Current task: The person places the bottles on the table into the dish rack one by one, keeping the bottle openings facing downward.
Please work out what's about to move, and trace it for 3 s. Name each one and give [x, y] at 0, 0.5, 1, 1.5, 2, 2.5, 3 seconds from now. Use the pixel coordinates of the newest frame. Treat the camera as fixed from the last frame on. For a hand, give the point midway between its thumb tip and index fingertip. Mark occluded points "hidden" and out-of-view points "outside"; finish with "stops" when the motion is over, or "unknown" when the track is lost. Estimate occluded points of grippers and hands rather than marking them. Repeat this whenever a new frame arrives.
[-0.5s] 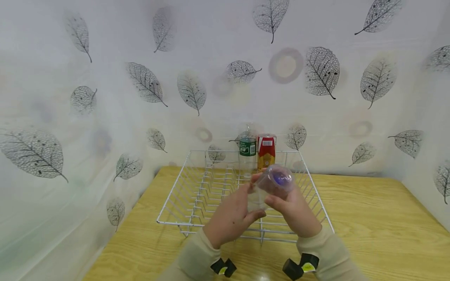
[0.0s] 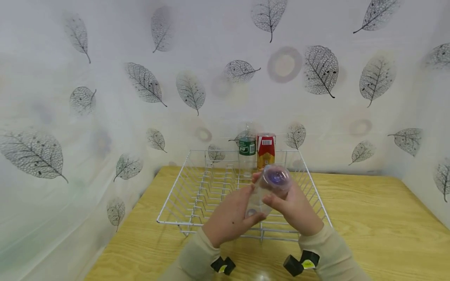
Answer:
clear plastic bottle with purple markings: [266, 192] [281, 186] [296, 179] [304, 176] [309, 171] [299, 149] [289, 152]
left hand: [263, 202] [237, 197] [196, 187] [174, 187] stops
right hand: [261, 186] [277, 175] [295, 166] [304, 162] [314, 151] [301, 130] [293, 135]

